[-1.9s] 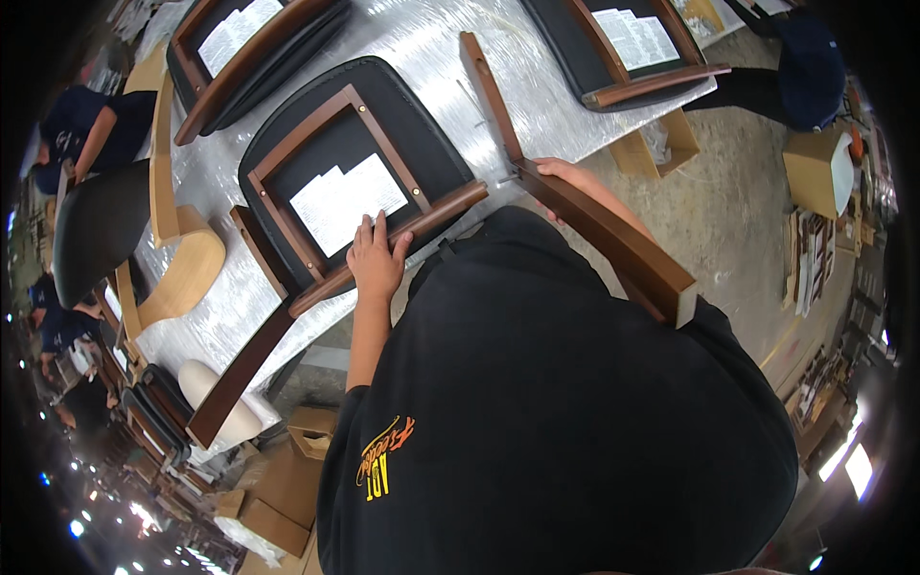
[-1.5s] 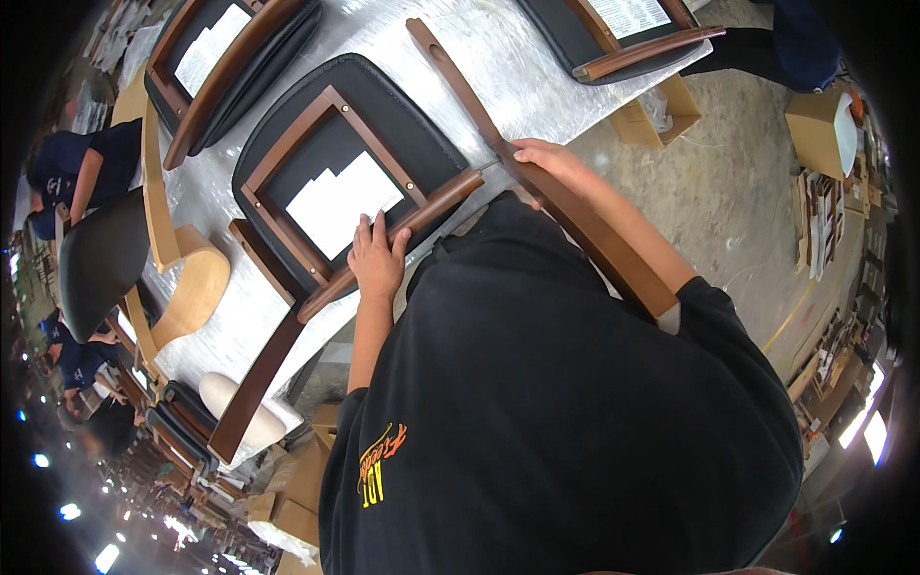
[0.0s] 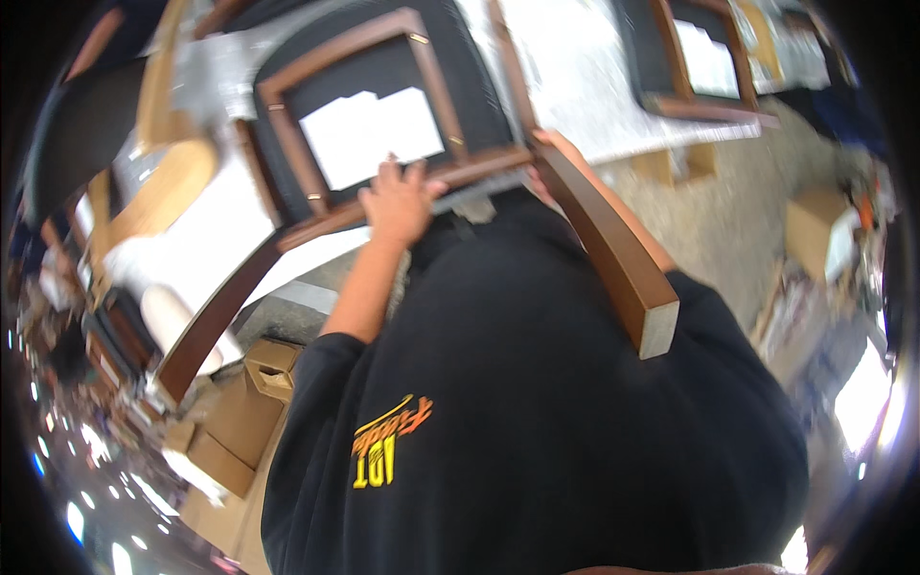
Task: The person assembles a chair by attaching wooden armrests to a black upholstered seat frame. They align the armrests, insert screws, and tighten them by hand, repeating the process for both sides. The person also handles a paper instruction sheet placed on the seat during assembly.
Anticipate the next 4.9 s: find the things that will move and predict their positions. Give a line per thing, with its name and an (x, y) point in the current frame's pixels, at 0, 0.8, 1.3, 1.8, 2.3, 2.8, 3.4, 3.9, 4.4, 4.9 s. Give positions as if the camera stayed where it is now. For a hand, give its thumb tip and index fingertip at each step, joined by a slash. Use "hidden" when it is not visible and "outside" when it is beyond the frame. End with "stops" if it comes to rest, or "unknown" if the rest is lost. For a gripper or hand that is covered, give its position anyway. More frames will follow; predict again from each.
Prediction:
L-shaped dark wooden armrest: (553, 168) (555, 152) (550, 155) (551, 170) (550, 171) (560, 164) (561, 160) (560, 166) (560, 159) (560, 149)
left hand: (440, 187)/(419, 165) (438, 187)/(425, 165) (441, 192)/(437, 156) (441, 196)/(433, 147) (440, 198)/(432, 148) (447, 196)/(434, 144) (382, 150)/(372, 135) (300, 62)/(292, 66) (308, 245)/(309, 265) (279, 249)/(271, 249)

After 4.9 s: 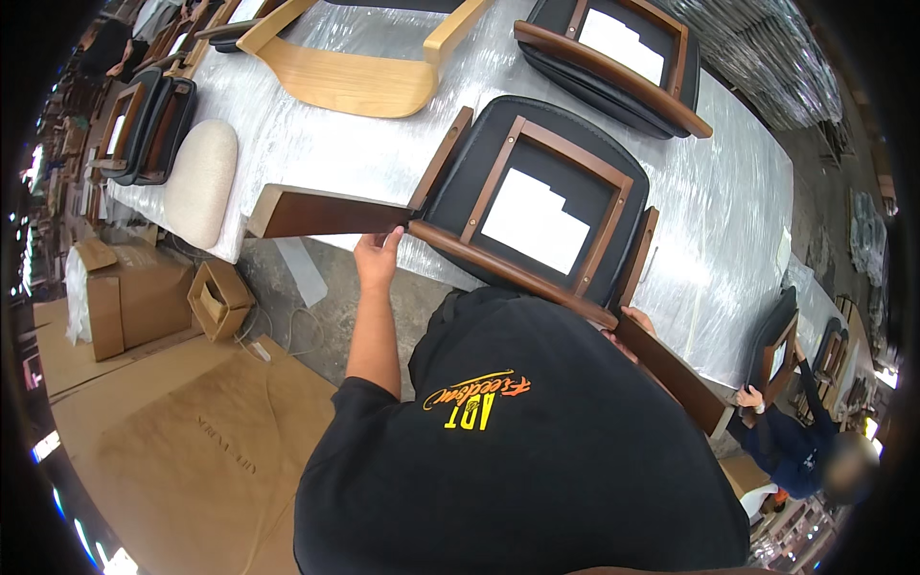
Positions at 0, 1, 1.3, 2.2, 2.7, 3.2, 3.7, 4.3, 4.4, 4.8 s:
black padded seat with wooden frame: (546, 203) (546, 203) (546, 203) (566, 197) (635, 175) (716, 191) (768, 191) (797, 179) (791, 176) (769, 169)
L-shaped dark wooden armrest: (630, 331) (627, 330) (630, 333) (668, 328) (722, 289) (741, 260) (782, 235) (844, 193) stops
L-shaped dark wooden armrest: (391, 218) (280, 224) (321, 228) (328, 216) (332, 208) stops
left hand: (399, 227)/(388, 220) (252, 214)/(260, 211) (298, 224)/(305, 236) (563, 109)/(546, 84) (584, 60)/(555, 36) (653, 73)/(628, 40) (736, 88)/(723, 60) (777, 140)/(762, 124) (770, 139)/(753, 127) (705, 151)/(694, 147)
right hand: (628, 307)/(608, 316) (633, 314)/(612, 322) (629, 315)/(612, 322) (641, 304)/(628, 298) (682, 259)/(673, 252) (699, 241)/(688, 230) (733, 234)/(738, 209) (784, 229)/(795, 227) (759, 263)/(769, 264) (688, 314)/(705, 319)

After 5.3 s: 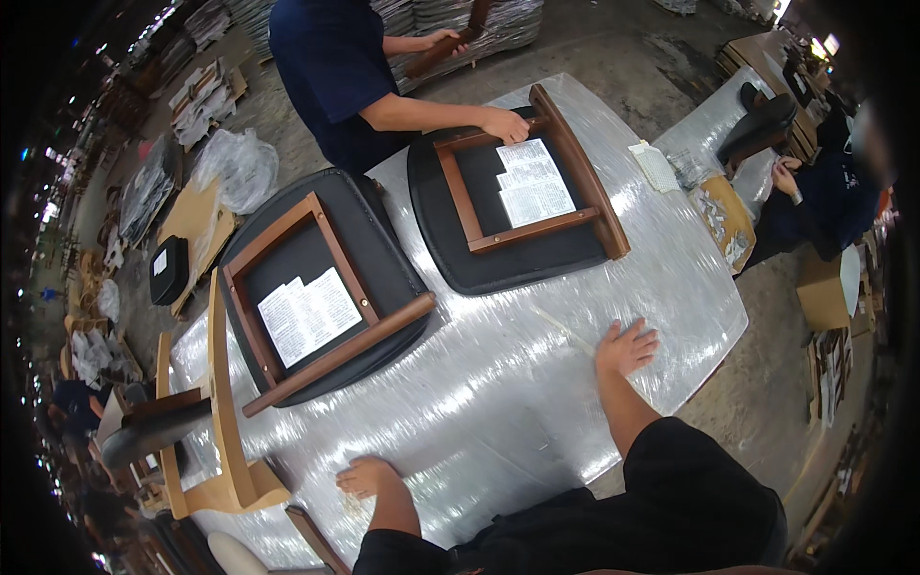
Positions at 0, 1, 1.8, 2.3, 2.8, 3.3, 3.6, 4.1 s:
black padded seat with wooden frame: (309, 290) (309, 290) (309, 290) (309, 290) (301, 307) (398, 539) (409, 532) outside
small metal hex key: (543, 425) (543, 425) (543, 425) (543, 425) (543, 425) (543, 425) (543, 425) (548, 405)
left hand: (350, 466)/(336, 477) (355, 460)/(337, 472) (359, 468)/(343, 483) (359, 461)/(342, 473) (363, 446)/(346, 461) (377, 564)/(393, 549) (381, 560)/(392, 546) (344, 527)/(341, 522)

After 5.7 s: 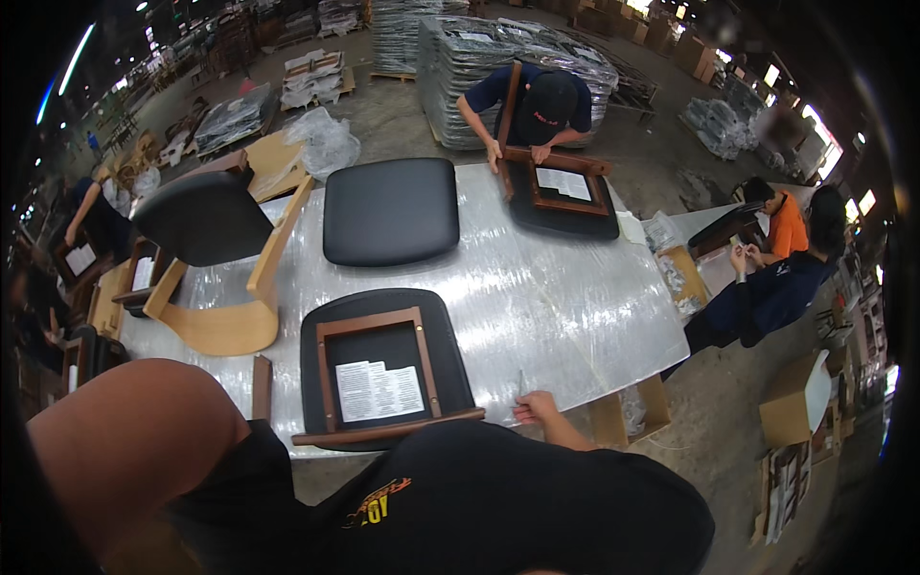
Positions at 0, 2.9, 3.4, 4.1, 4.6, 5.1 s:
small metal hex key: (520, 385) (520, 391) (523, 350) (329, 341) (322, 337) (310, 338)
left hand: outside (95, 343)/(114, 271) (322, 377)/(316, 371) (349, 361)/(331, 341) (343, 347)/(325, 332) (349, 341)/(313, 333)
right hand: (517, 398)/(518, 403) (509, 410)/(525, 411) (523, 368)/(528, 370) (341, 335)/(352, 339) (330, 328)/(343, 335) (316, 338)/(327, 332)

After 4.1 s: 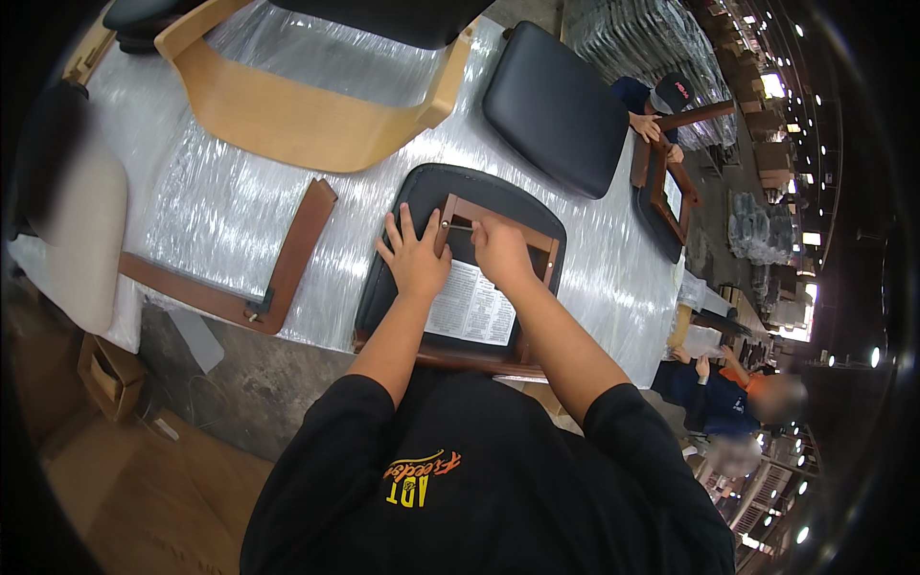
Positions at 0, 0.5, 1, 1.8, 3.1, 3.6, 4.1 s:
left hand: (444, 248)/(435, 212) (451, 231)/(438, 200) (452, 222)/(414, 187) (444, 229)/(413, 195) unknown
right hand: (476, 226)/(481, 235) (470, 212)/(478, 228) (460, 222)/(471, 219) (468, 212)/(474, 210) (462, 226)/(450, 215) (475, 203)/(458, 207) (452, 221)/(460, 219)

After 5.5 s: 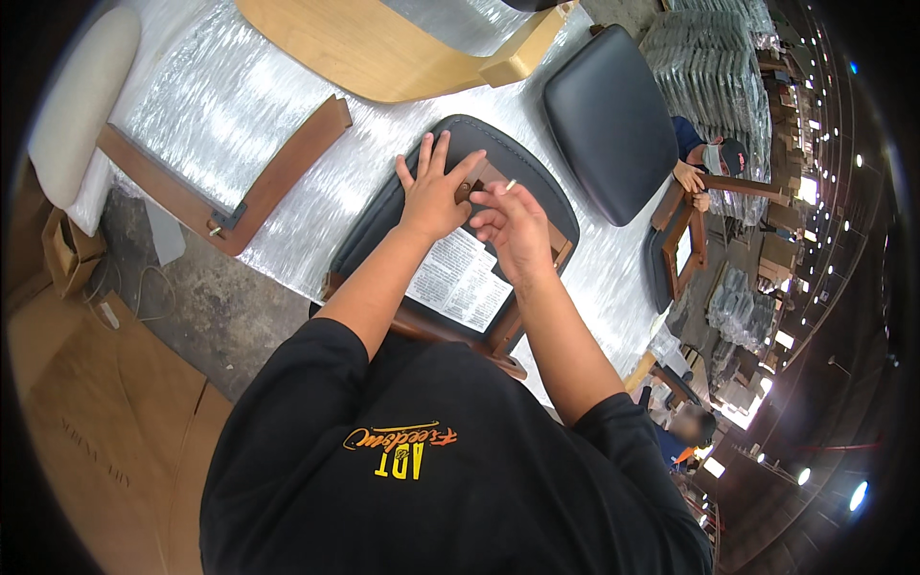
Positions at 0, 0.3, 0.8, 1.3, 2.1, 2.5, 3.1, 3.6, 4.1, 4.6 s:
small metal hex key: (496, 188) (485, 201) (479, 190) (474, 190) (596, 252) (559, 270) (587, 278) (562, 268) (563, 264) (569, 259)
left hand: (459, 198)/(479, 157) (457, 201)/(480, 156) (456, 202)/(481, 157) (454, 199)/(479, 157) (448, 200)/(467, 148) (440, 190)/(441, 142) (389, 273)/(391, 221) (393, 271)/(402, 222) stops
right hand: (500, 187)/(490, 190) (524, 192)/(503, 207) (498, 190)/(490, 202) (490, 196)/(483, 206) (611, 241)/(593, 256) (579, 271)/(563, 281) (589, 269)/(579, 274) (563, 273)/(557, 281) (578, 254)/(561, 269) (575, 275)/(575, 277)

